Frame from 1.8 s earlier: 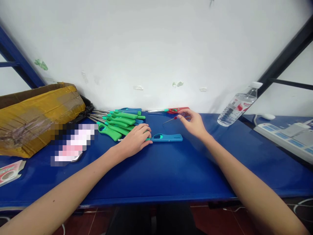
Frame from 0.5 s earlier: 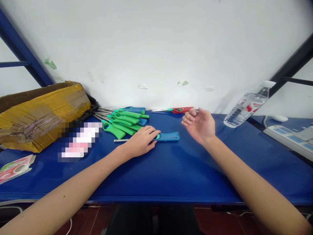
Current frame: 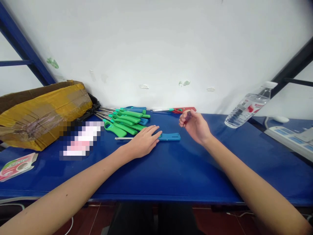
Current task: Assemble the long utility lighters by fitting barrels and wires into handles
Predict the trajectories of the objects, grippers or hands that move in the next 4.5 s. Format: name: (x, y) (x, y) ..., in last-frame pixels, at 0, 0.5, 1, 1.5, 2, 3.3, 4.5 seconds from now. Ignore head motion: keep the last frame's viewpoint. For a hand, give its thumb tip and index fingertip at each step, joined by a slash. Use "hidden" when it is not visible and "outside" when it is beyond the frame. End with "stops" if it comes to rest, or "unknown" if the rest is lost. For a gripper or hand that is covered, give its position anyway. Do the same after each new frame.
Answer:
left hand: (158, 141)/(163, 133) (163, 147)/(167, 135) (163, 147)/(167, 135) unknown
right hand: (190, 108)/(186, 118) (190, 108)/(184, 113) (197, 104)/(194, 120) (196, 103)/(191, 119) (192, 108)/(188, 114) (193, 106)/(188, 115) (197, 102)/(192, 119)

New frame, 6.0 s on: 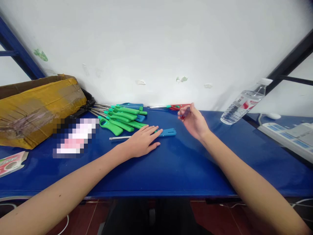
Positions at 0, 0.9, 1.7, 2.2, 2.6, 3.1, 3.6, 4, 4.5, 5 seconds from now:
right hand: (193, 98)/(186, 111) (191, 99)/(185, 109) (194, 98)/(189, 113) (198, 96)/(190, 113) (194, 101)/(191, 111) (196, 97)/(189, 114) (190, 100)/(186, 110) (199, 98)/(193, 116) (192, 100)/(187, 109) (194, 98)/(188, 110)

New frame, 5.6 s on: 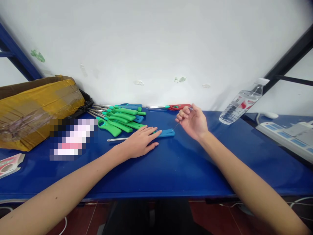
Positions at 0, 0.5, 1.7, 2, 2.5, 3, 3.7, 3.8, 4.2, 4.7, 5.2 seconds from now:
right hand: (193, 98)/(190, 113) (196, 97)/(190, 115) (189, 99)/(184, 110) (197, 97)/(190, 116) (188, 102)/(181, 109) (192, 99)/(189, 116) (194, 98)/(189, 116) (191, 101)/(186, 114) (196, 96)/(189, 115) (192, 98)/(186, 109) (190, 100)/(188, 110)

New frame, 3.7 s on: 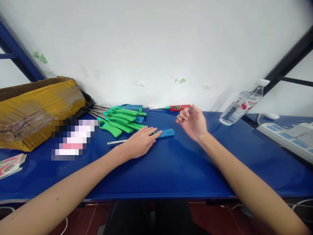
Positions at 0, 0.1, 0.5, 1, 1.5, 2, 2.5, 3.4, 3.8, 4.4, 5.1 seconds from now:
left hand: (154, 140)/(162, 133) (152, 140)/(161, 133) (152, 139)/(161, 133) (158, 144)/(162, 133) stops
right hand: (195, 99)/(189, 117) (191, 102)/(187, 115) (197, 97)/(189, 116) (192, 99)/(186, 110) (191, 101)/(189, 111) (199, 98)/(192, 115) (193, 100)/(189, 111) (195, 100)/(192, 116) (191, 100)/(188, 113) (193, 99)/(189, 113) (196, 98)/(191, 112)

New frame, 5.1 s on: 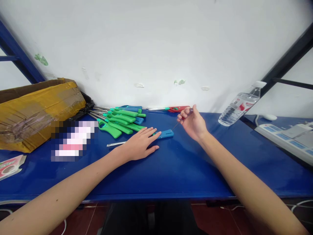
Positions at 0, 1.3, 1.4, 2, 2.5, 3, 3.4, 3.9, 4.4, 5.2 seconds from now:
small red-handled screwdriver: (184, 117) (182, 120) (183, 120) (184, 123) (179, 119) (174, 120) stops
right hand: (195, 99)/(190, 113) (195, 100)/(188, 113) (197, 99)/(189, 114) (185, 105)/(182, 112) (181, 111)/(186, 121) (174, 124)/(171, 113) (175, 127)/(170, 122) (173, 131)/(171, 133) stops

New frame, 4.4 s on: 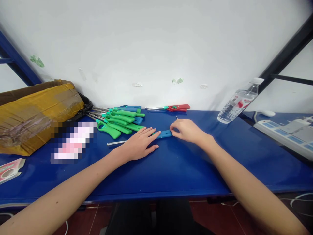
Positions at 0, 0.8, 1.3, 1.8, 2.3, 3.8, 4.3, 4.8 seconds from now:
blue long utility lighter: (159, 135) (159, 136) (159, 136) (159, 136) (159, 135) (155, 129) (155, 133) (154, 134)
right hand: (174, 131)/(172, 133) (172, 130)/(172, 133) (174, 129)/(170, 132) (172, 129)/(171, 132) (174, 124)/(174, 125) (168, 131)/(165, 126) (166, 135)/(166, 132) (174, 120)/(172, 128)

